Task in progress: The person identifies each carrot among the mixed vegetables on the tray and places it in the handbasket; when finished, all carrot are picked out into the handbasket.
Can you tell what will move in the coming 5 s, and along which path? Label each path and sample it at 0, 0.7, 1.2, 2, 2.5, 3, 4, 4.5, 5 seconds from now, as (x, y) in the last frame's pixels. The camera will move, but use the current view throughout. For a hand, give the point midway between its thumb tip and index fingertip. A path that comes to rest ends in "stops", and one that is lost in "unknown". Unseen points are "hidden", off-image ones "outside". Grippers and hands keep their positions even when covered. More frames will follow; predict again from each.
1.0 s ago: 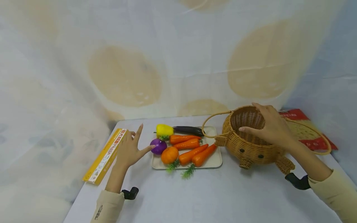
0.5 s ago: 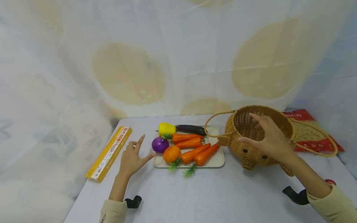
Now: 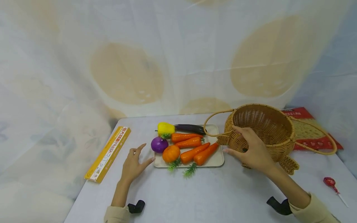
orange carrot with green leaves: (206, 154) (206, 154) (204, 153) (206, 150) (207, 148) (206, 148) (199, 147) (205, 144) (225, 128)
left hand: (151, 151) (156, 157) stops
right hand: (230, 139) (208, 157) (203, 155) (204, 152) (205, 152) (204, 150) (201, 150) (208, 147) (226, 132)

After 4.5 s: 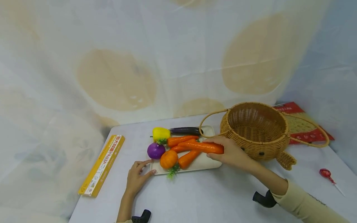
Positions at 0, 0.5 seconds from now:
orange carrot with green leaves: (204, 147) (222, 129)
right hand: (206, 149) (224, 133)

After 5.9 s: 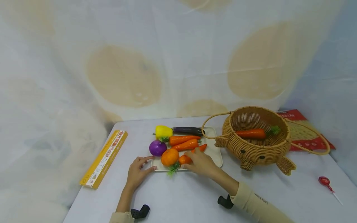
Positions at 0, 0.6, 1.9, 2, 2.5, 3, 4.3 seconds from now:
orange carrot with green leaves: hidden (199, 152) (211, 152) (212, 152) (214, 149) (220, 144) (260, 119)

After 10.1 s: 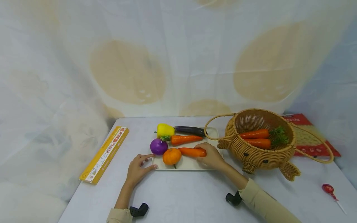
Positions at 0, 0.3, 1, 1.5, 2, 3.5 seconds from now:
orange carrot with green leaves: (193, 152) (196, 151) (196, 148) (201, 145) (222, 135) (258, 118)
right hand: (196, 153) (199, 152) (200, 149) (206, 146) (227, 136) (265, 115)

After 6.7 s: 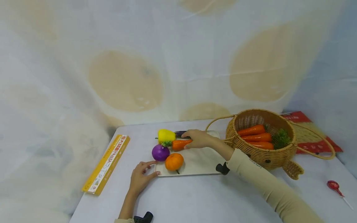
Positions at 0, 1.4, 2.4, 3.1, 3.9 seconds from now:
orange carrot with green leaves: hidden (202, 145) (194, 152) (196, 154) (205, 146)

